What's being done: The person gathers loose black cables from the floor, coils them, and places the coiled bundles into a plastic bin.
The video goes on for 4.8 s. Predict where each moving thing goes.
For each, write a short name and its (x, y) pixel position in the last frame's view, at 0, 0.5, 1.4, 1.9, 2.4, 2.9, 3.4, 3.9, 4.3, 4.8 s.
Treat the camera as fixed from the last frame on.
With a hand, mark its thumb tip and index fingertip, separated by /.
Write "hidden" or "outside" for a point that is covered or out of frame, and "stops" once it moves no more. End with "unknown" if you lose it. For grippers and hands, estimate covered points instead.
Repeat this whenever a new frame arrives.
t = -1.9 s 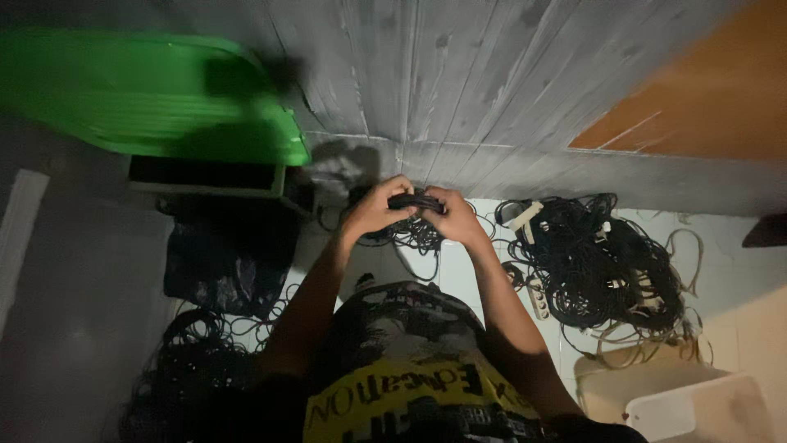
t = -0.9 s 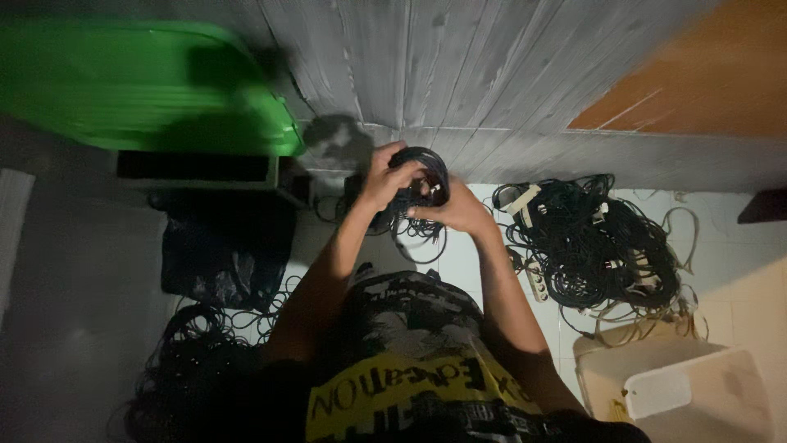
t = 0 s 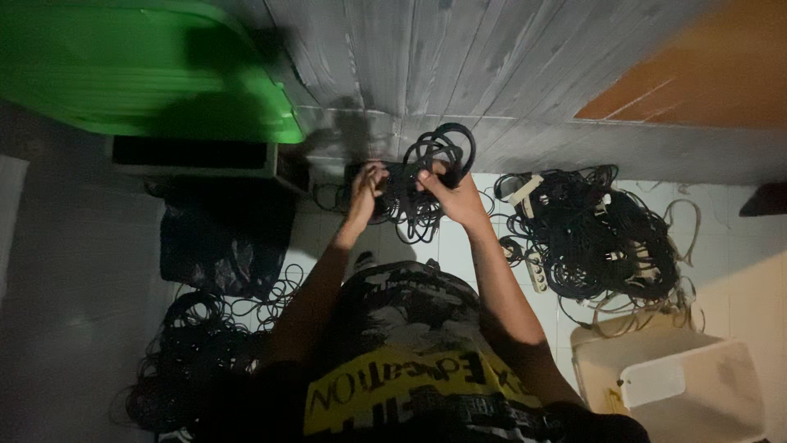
black cable bundle: (430, 166) (420, 170) (430, 159) (414, 165) (393, 183) (399, 177) (409, 175) (402, 168) (410, 183) (406, 178)
left hand: (371, 170)/(376, 169) (394, 196)/(403, 189) (383, 194)/(386, 190) (358, 188)/(362, 198) (372, 181)/(391, 183) (377, 165)/(347, 130) (405, 188)/(393, 168) (379, 169)/(362, 149) (393, 187)/(393, 187) (393, 187)/(392, 179)
right hand: (421, 174)/(426, 183) (429, 163)/(430, 166) (477, 145)/(470, 151) (458, 154)/(454, 166) (400, 207)/(408, 201) (418, 190)/(429, 198) (418, 188)/(424, 181) (428, 191)/(433, 173) (421, 195)/(418, 170) (423, 184)/(428, 188)

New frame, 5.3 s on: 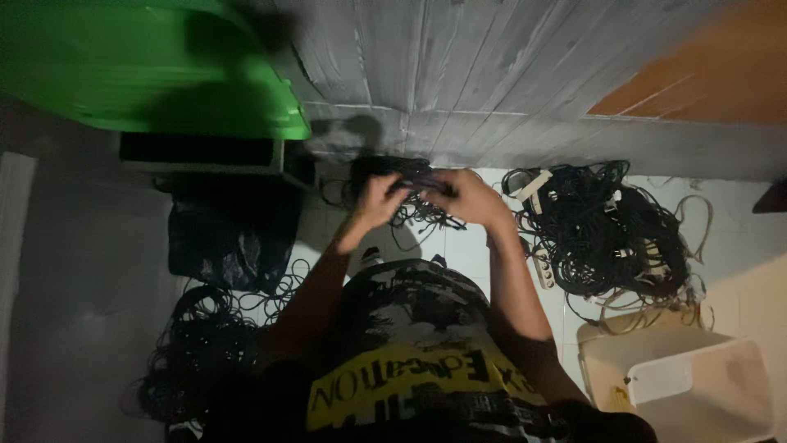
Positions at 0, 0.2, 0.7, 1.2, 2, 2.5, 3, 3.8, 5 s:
black cable bundle: (421, 185) (424, 198) (424, 176) (428, 169) (421, 162) (417, 159) (423, 162) (421, 163) (405, 125)
left hand: (404, 190)/(405, 185) (418, 204)/(416, 199) (405, 180)/(401, 187) (411, 180)/(405, 174) (368, 176)/(361, 174) (381, 189)/(368, 175) (411, 207)/(369, 127) (425, 196)/(419, 181) (397, 147)/(393, 144)
right hand: (425, 197)/(429, 189) (428, 211)/(422, 202) (448, 193)/(449, 189) (453, 176)/(453, 177) (485, 151)/(489, 161) (470, 178)/(472, 177) (440, 187)/(441, 169) (427, 142)/(428, 150) (468, 152)/(462, 165)

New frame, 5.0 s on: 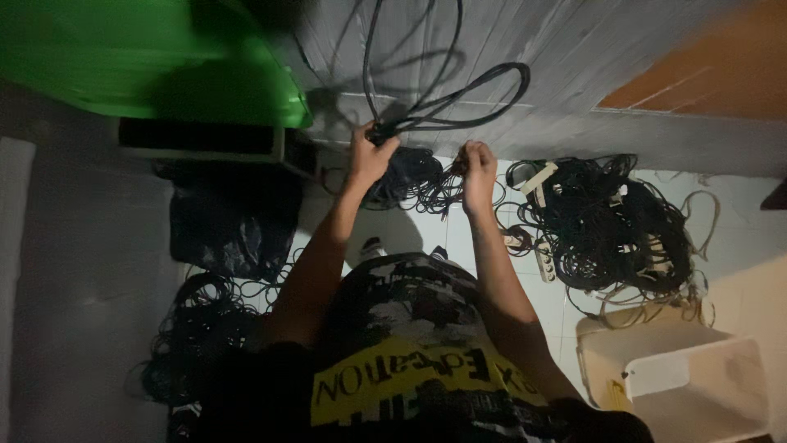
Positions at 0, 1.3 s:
black cable bundle: (406, 113) (432, 144)
left hand: (397, 136)/(393, 133) (437, 159)/(417, 106)
right hand: (470, 143)/(463, 155) (424, 169)/(423, 152)

